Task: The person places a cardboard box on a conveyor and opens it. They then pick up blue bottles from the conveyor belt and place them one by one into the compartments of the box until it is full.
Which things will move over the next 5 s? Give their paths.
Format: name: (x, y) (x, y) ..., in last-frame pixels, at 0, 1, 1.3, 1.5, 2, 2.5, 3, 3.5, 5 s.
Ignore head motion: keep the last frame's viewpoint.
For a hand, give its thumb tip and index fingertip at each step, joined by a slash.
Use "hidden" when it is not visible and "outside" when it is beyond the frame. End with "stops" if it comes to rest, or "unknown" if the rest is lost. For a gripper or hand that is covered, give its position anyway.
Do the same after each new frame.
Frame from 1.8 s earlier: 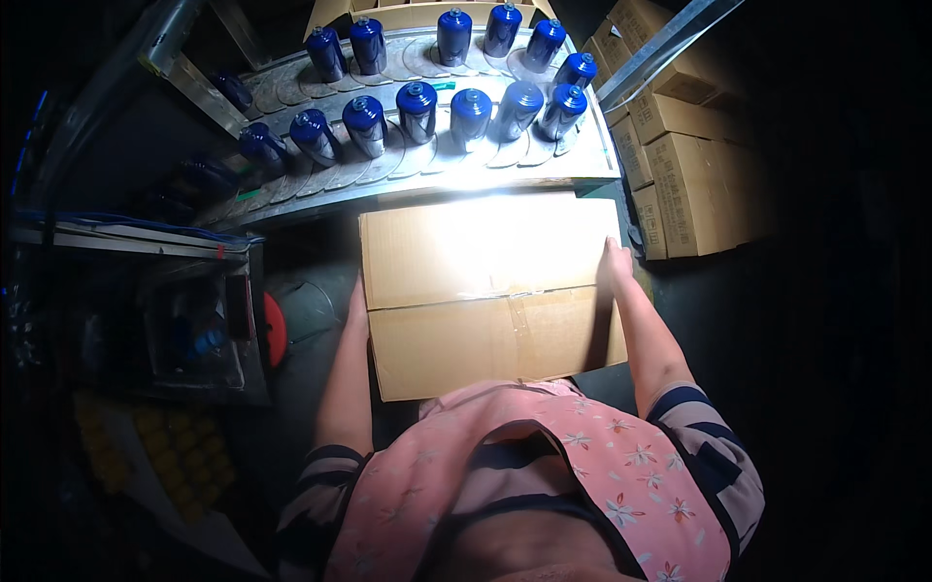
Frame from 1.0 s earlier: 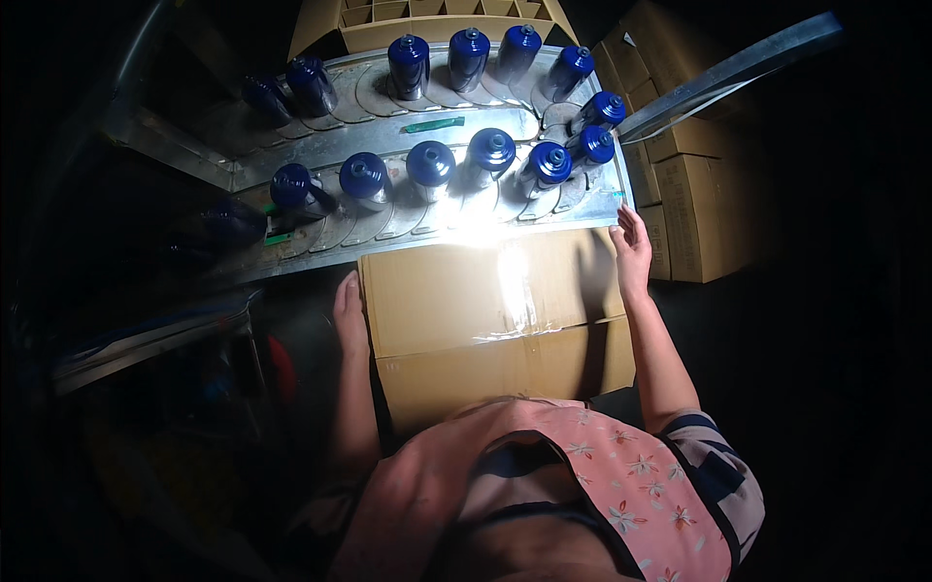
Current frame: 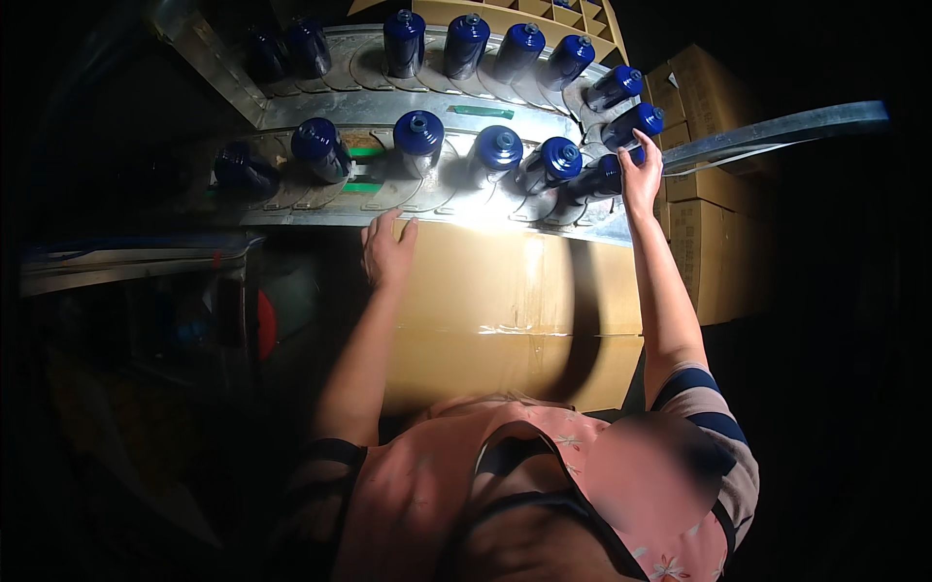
cardboard box with dividers: (510, 320) (510, 320) (470, 390) (454, 406) (439, 446) (448, 426) (496, 414) (484, 481) (484, 420)
green box cutter: (481, 112) (517, 67) (536, 265) (515, 329) (387, 304) (664, 347) (529, 296) (526, 327) (592, 354)
left hand: (416, 222)/(400, 212) (408, 245)/(392, 234) (401, 237)/(381, 222) (387, 271)/(368, 254) (376, 335)/(360, 323) (375, 318)/(364, 300) (399, 300)/(381, 299) (388, 352)/(377, 338) (396, 342)/(404, 330)
right hand: (618, 145)/(630, 128) (523, 88)/(524, 72) (545, 268)/(537, 274) (513, 339)/(514, 340) (406, 314)/(408, 303) (670, 354)/(671, 347) (532, 310)/(535, 302) (521, 343)/(530, 333) (576, 354)/(568, 346)

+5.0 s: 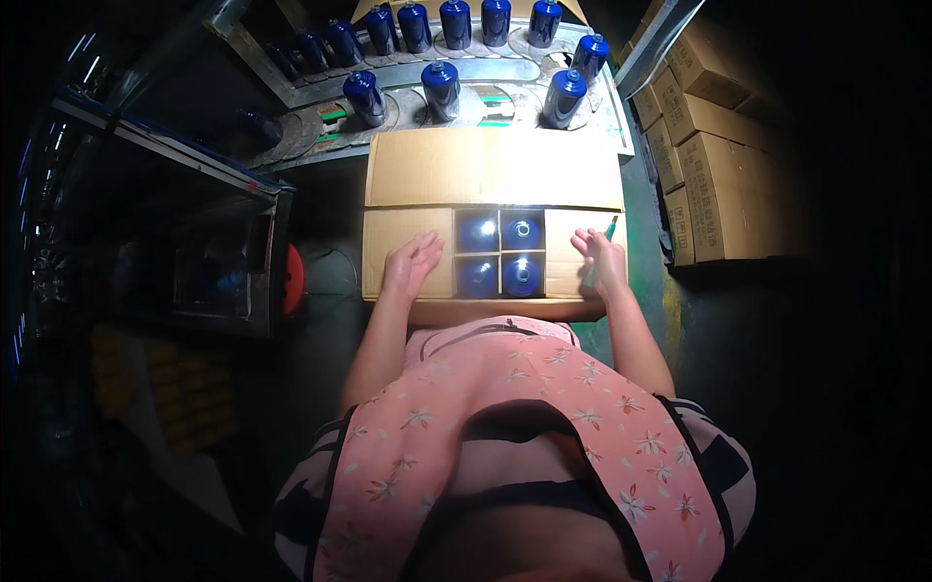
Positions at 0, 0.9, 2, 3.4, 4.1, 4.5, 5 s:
cardboard box with dividers: (495, 233) (481, 203) (459, 243) (485, 213) (502, 221) (495, 216) (490, 216)
green box cutter: (610, 228) (604, 145) (581, 153) (554, 158) (691, 185) (640, 210) (474, 148)
left hand: (418, 237)/(426, 234) (339, 129)/(343, 132) (323, 181)/(332, 181) (387, 143)/(387, 143) (357, 181)/(360, 169) (375, 207)/(375, 216) (387, 184)/(386, 167)
right hand: (594, 231)/(586, 231) (595, 138)/(591, 146) (569, 154)/(570, 159) (556, 174)/(552, 161) (682, 190)/(684, 185) (627, 205)/(625, 202) (485, 158)/(482, 141)

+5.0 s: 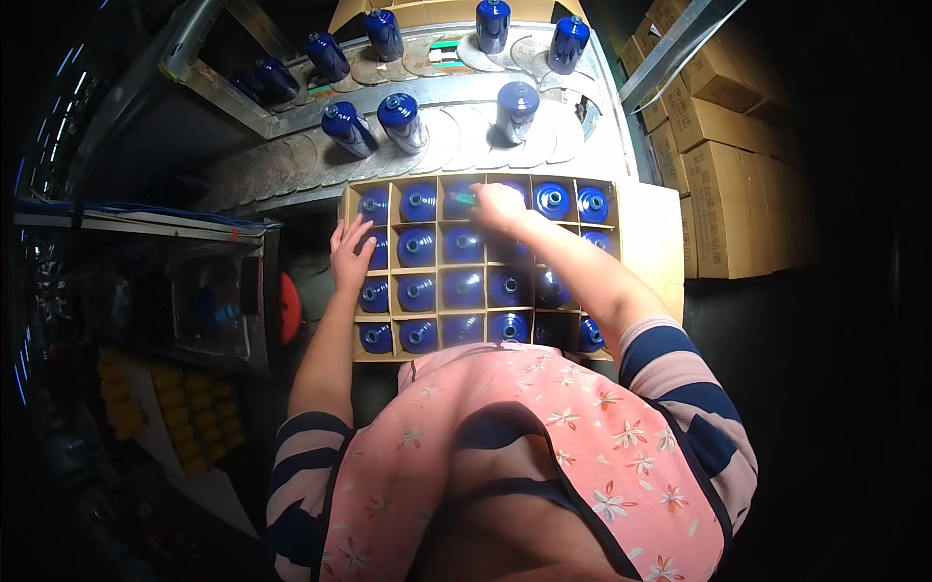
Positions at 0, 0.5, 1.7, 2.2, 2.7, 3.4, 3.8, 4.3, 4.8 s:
green box cutter: (463, 198) (518, 147) (588, 92) (555, 209) (560, 200) (573, 194) (595, 104) (583, 85) (512, 199)
blue glass bottle: (462, 201) (445, 169) (559, 103) (585, 65) stops
blue glass bottle: (373, 250) (373, 250) (373, 250) (368, 252) (356, 106) (477, 78) stops
blue glass bottle: (550, 201) (550, 201) (550, 201) (547, 202) (556, 197) (565, 186) (578, 100) (548, 92) (528, 34)
left hand: (372, 242)/(370, 223) (382, 256)/(379, 236) (373, 270)/(372, 254) (371, 260)/(368, 244) (336, 122)/(329, 104) (372, 218)/(362, 199) (350, 257)/(344, 233) (362, 256)/(364, 235) (362, 247)/(364, 227)
right hand: (476, 210)/(472, 188) (495, 159)/(500, 145) (575, 99)/(583, 93) (547, 215)/(545, 202) (550, 209)/(557, 195) (561, 200)/(568, 188) (570, 111)/(573, 102) (566, 89)/(574, 81) (511, 209)/(512, 193)

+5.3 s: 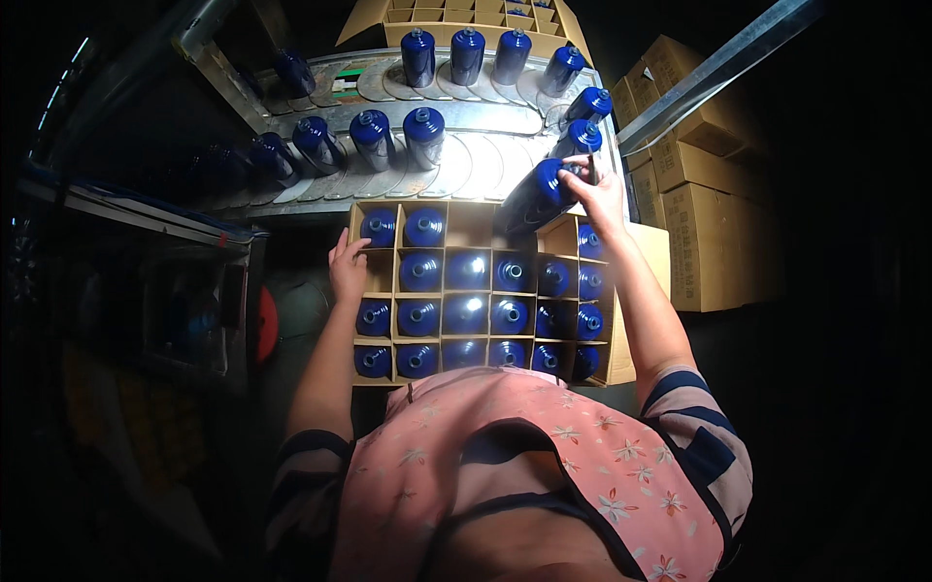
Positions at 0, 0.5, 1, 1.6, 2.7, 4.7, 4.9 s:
green box cutter: (591, 169) (542, 123) (624, 242) (639, 257) (629, 253) (624, 250) (628, 260)
blue glass bottle: (534, 198) (517, 136) (489, 59) stops
left hand: (362, 259)/(366, 241) (354, 269)/(358, 250) (362, 263)/(372, 248) (390, 264)/(401, 252) (376, 264)/(387, 251) (401, 240)/(403, 225) (394, 244)/(397, 226)
right hand: (560, 177)/(562, 164) (525, 125)/(531, 118) (622, 244)/(629, 223) (636, 260)/(641, 245) (626, 259)/(631, 244) (616, 248)/(620, 249) (620, 255)/(624, 255)

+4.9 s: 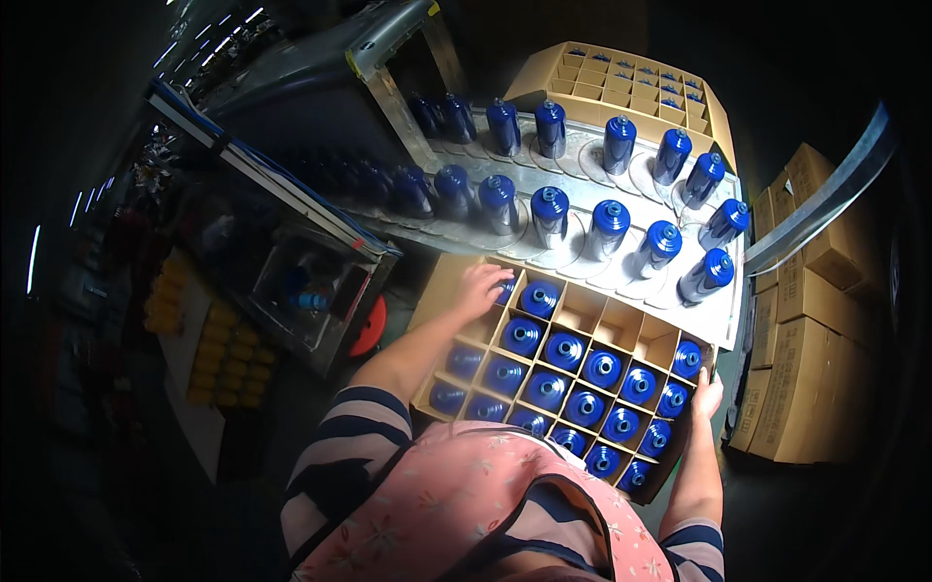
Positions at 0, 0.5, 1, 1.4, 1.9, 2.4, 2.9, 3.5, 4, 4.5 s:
green box cutter: (711, 374) (704, 362) (704, 361) (704, 363) (707, 360) (702, 362) (705, 357) (717, 360) (709, 349) (704, 350)
left hand: (501, 291)/(509, 276) (483, 280)/(488, 260) (457, 213)/(447, 190) (474, 178)/(467, 163) (533, 178)/(531, 156) (584, 207)/(586, 189) (442, 295)/(427, 277) (461, 363)/(450, 349) (453, 389)/(451, 368) (450, 386)/(447, 368)
right hand: (704, 366)/(709, 367) (697, 355)/(703, 356) (697, 355)/(704, 356) (697, 356)/(703, 360) (700, 354)/(705, 357) (696, 356)/(701, 358) (701, 352)/(705, 353) (712, 357)/(720, 358) (703, 348)/(711, 350) (698, 347)/(706, 349)

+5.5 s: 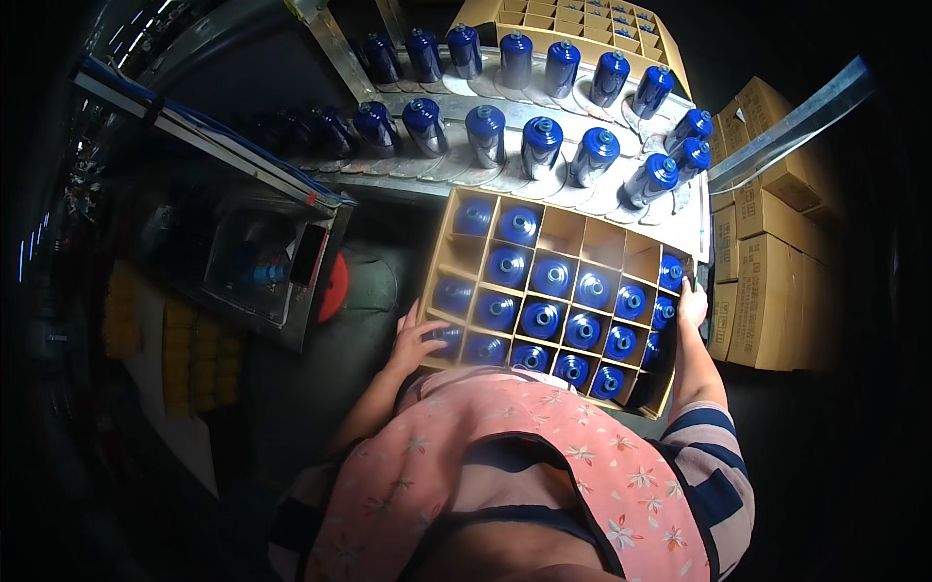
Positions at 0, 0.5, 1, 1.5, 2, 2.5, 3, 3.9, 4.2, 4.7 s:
blue glass bottle: (446, 342) (446, 342) (446, 342) (446, 342) (436, 334) (401, 301) (392, 238) (377, 145) (400, 130) (379, 125)
left hand: (442, 346)/(445, 324) (431, 342)/(435, 320) (430, 341)/(432, 318) (431, 340)/(433, 318) (432, 340)/(433, 319) (324, 289)/(336, 265) (373, 262)/(389, 239) (353, 127)/(345, 123) (389, 113)/(379, 112) (428, 124)/(413, 108)

